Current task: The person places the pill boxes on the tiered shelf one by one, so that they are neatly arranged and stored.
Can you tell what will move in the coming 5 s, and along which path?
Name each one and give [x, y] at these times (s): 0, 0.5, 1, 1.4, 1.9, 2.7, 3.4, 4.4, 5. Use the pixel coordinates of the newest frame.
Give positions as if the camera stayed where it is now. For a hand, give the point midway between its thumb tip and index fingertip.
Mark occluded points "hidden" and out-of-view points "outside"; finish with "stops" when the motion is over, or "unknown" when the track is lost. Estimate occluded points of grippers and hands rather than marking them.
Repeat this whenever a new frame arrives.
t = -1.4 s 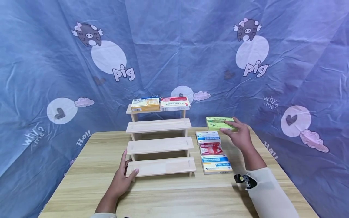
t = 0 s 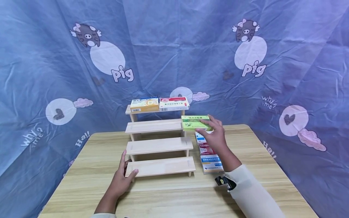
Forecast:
green pill box: [196, 123] [181, 124] [169, 125] [158, 126] [148, 126] [142, 125] stops
right hand: [202, 125] [187, 127] [174, 128] [163, 128] [150, 127] [144, 125] [145, 127] [149, 129] [154, 133]

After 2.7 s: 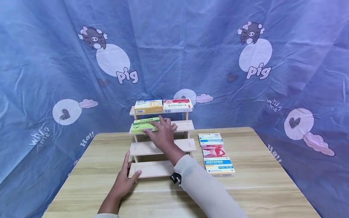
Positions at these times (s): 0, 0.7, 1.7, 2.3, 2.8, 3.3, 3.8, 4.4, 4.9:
right hand: [148, 126] [149, 128] [153, 130] [158, 134] [167, 142] [180, 146] [198, 144] [214, 143] [221, 150]

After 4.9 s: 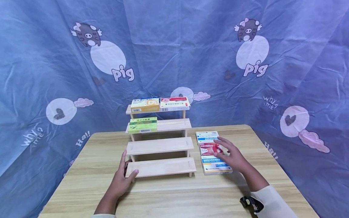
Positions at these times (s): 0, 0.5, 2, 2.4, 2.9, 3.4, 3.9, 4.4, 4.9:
right hand: [219, 148] [225, 154] [231, 166] [231, 167] [231, 169] [230, 170] [232, 170] [233, 168] [235, 166]

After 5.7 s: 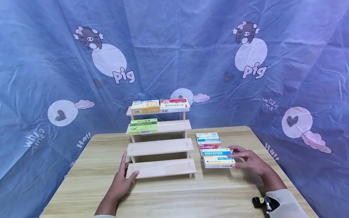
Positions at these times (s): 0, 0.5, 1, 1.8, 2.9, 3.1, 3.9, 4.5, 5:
blue, white and yellow pill box: [219, 158] [217, 149] [217, 139] [210, 128] [186, 126] [183, 124] [177, 123] stops
right hand: [235, 162] [233, 153] [233, 143] [227, 132] [202, 128] [198, 126] [191, 125] stops

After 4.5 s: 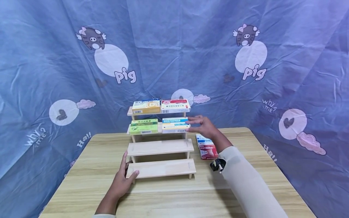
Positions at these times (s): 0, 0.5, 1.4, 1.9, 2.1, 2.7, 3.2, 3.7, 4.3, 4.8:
right hand: [189, 127] [189, 126] [196, 125] [203, 126] [206, 127] [213, 133] [216, 140] [218, 145] [221, 148] [223, 151]

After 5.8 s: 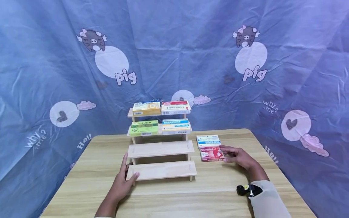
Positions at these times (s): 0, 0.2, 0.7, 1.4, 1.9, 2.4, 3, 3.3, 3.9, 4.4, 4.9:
red pill box: [212, 153] [212, 154] [212, 154] [212, 155] [211, 155] [212, 155] [212, 153] [212, 153] [214, 148] [215, 142] [214, 139]
right hand: [226, 155] [226, 156] [225, 157] [224, 158] [224, 159] [225, 158] [225, 157] [226, 156] [228, 150] [229, 145] [228, 141]

